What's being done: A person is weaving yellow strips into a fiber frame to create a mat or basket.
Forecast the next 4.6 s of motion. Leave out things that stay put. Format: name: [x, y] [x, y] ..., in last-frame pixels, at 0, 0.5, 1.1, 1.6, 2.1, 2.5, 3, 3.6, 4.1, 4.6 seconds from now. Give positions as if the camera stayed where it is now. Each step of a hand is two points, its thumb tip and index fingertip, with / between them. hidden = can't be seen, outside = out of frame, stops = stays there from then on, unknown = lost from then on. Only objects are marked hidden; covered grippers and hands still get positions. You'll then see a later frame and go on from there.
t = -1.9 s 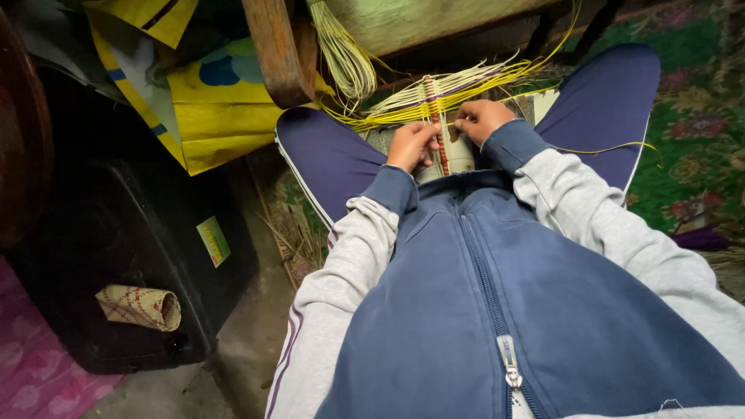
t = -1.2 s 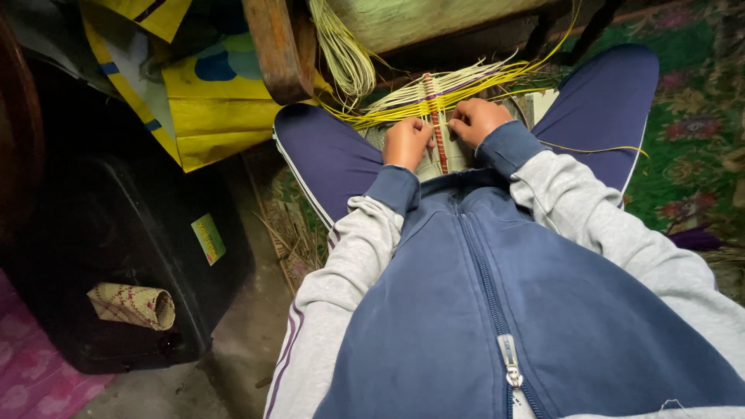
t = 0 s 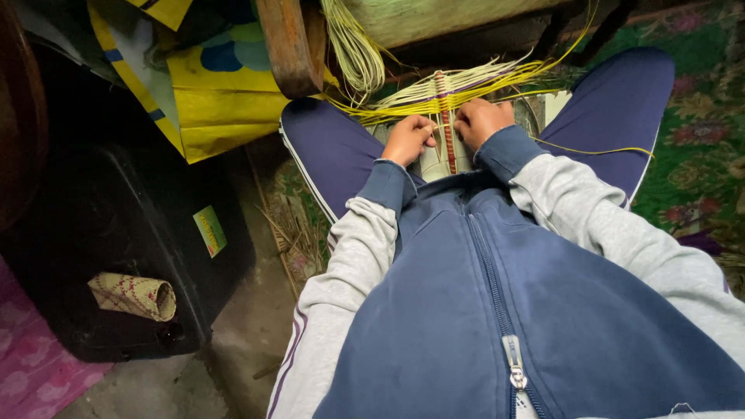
long yellow strip: [573, 150] [573, 150] [570, 150] [568, 141] [558, 122] [555, 123] [546, 86] [513, 92] [517, 92] [504, 98]
left hand: [429, 129]/[433, 127] [431, 129]/[435, 125] [434, 137]/[433, 131] [424, 130]/[425, 131] [418, 121]/[409, 127] [422, 126]/[412, 130] [386, 145]/[387, 146] [432, 140]/[435, 147] [430, 131]/[436, 134] [408, 124]/[409, 126]
right hand: [458, 125]/[463, 123] [455, 126]/[461, 122] [453, 126]/[461, 123] [455, 123]/[462, 119] [464, 119]/[469, 114] [458, 120]/[464, 114] [483, 104]/[484, 89] [460, 113]/[460, 116] [455, 117]/[458, 125] [453, 112]/[453, 121]

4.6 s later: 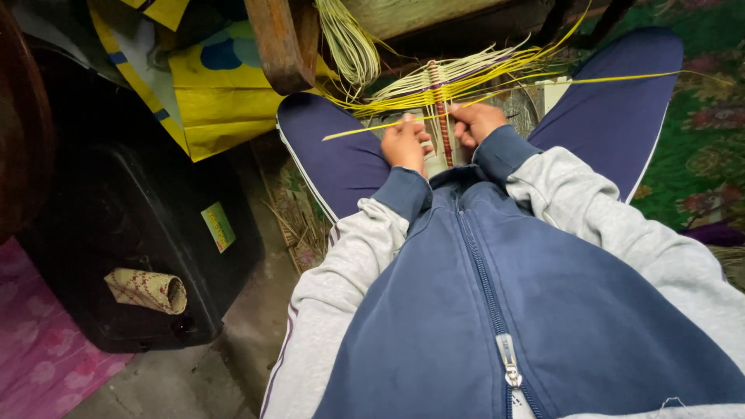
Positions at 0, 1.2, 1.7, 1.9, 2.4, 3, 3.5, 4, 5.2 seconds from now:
long yellow strip: [506, 90] [490, 94] [480, 95] [476, 94] [472, 97] [466, 100] [460, 99] [457, 99] [448, 99]
left hand: [408, 118]/[409, 120] [406, 117]/[403, 116] [419, 111]/[420, 112] [387, 119]/[387, 117] [410, 110]/[412, 112] [401, 114]/[401, 114] [403, 106]/[407, 109] [421, 107]/[424, 113] [412, 105]/[413, 112]

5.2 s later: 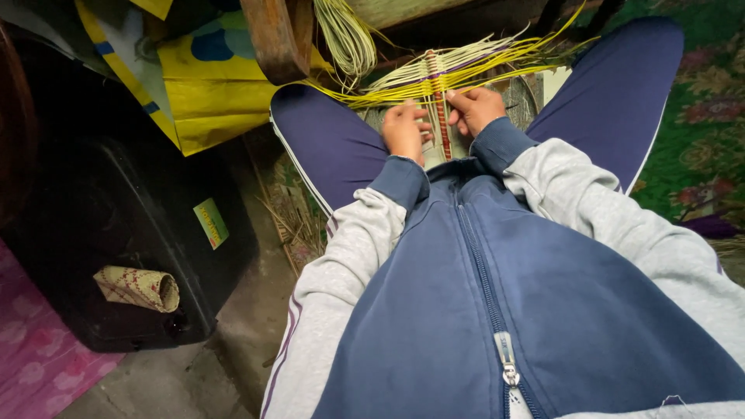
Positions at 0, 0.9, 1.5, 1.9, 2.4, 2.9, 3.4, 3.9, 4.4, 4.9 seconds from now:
bundle of cream and yellow fiber strips: [346, 34] [346, 34] [346, 34] [346, 34] [346, 34] [346, 34] [346, 34] [346, 34] [346, 34] outside
left hand: [408, 101]/[410, 108] [418, 103]/[419, 111] [405, 106]/[409, 109] [415, 106]/[417, 112] [401, 108]/[407, 111] [424, 108]/[430, 108] [431, 107]/[434, 106] [432, 101]/[430, 108] [398, 71]/[400, 77] [382, 22]/[328, 30]
right hand: [450, 93]/[452, 98] [452, 95]/[454, 99] [453, 92]/[456, 97] [451, 93]/[454, 98] [452, 92]/[454, 97] [445, 100]/[450, 104] [445, 97]/[449, 101] [446, 97]/[449, 103] [454, 96]/[454, 103] [486, 104]/[483, 106]

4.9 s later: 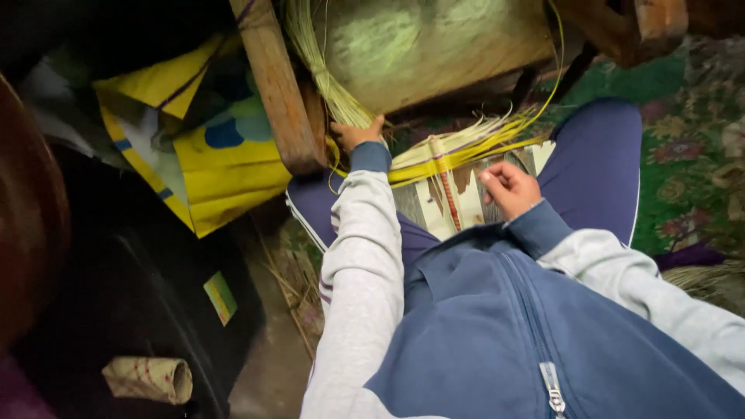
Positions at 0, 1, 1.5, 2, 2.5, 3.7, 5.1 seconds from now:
long yellow strip: hidden [373, 112] [370, 109] [458, 123] [458, 162] [482, 161] [488, 155]
bundle of cream and yellow fiber strips: [332, 91] [343, 110] [341, 108] [328, 106] [345, 125] stops
left hand: [378, 114]/[331, 123] [361, 122]/[362, 121] [355, 126]/[357, 123] [347, 111]/[318, 122] [477, 178]/[473, 178] [406, 174]/[409, 172] [432, 182]/[429, 173]
right hand: [482, 177]/[480, 179] [395, 124]/[399, 120] [391, 126]/[394, 124] [578, 149]/[574, 148] [465, 199]/[464, 197] [466, 183]/[468, 185] [451, 182]/[450, 179]

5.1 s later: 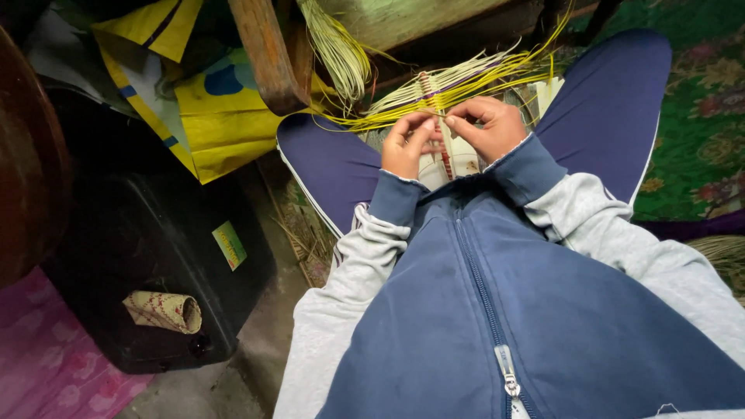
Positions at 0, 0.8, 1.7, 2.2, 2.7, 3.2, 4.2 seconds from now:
long yellow strip: [495, 91] [499, 90] [511, 100] [497, 80] [491, 93] [469, 103] [415, 128]
left hand: [431, 121]/[429, 112] [419, 120]/[416, 115] [426, 126]/[426, 126] [405, 124]/[385, 108] [427, 120]/[420, 115] [384, 123]/[379, 120] [402, 121]/[398, 121]
right hand: [450, 121]/[450, 118] [451, 123]/[451, 123] [441, 119]/[449, 117] [475, 96]/[475, 94] [424, 120]/[432, 117] [444, 108]/[451, 105] [423, 118]/[430, 115]

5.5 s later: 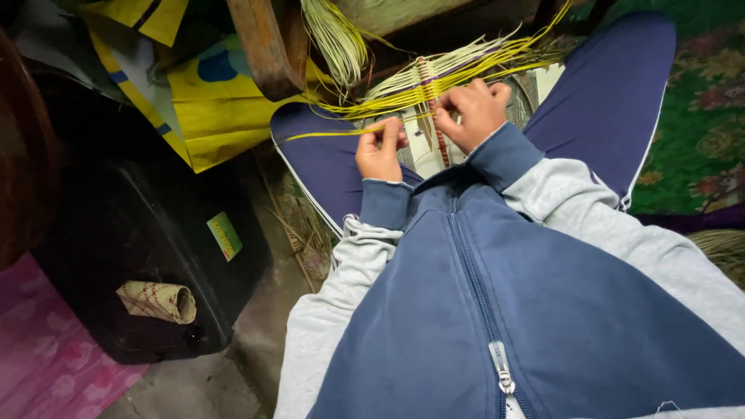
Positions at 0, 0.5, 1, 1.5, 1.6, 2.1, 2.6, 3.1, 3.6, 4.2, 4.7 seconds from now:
long yellow strip: [410, 120] [406, 115] [424, 129] [432, 121] [431, 122] [438, 120] [444, 120] stops
left hand: [395, 120]/[391, 119] [362, 126]/[360, 125] [449, 127]/[449, 110] [437, 121]/[434, 114] [435, 123]/[435, 115] [436, 124]/[438, 117] [442, 127]/[442, 121] [443, 128]/[442, 120] [442, 127]/[439, 123] stops
right hand: [434, 111]/[441, 108] [462, 99]/[463, 102] [461, 111]/[460, 110] [469, 100]/[464, 93] [481, 89]/[481, 89] [458, 118]/[450, 104] [458, 118]/[457, 111] stops

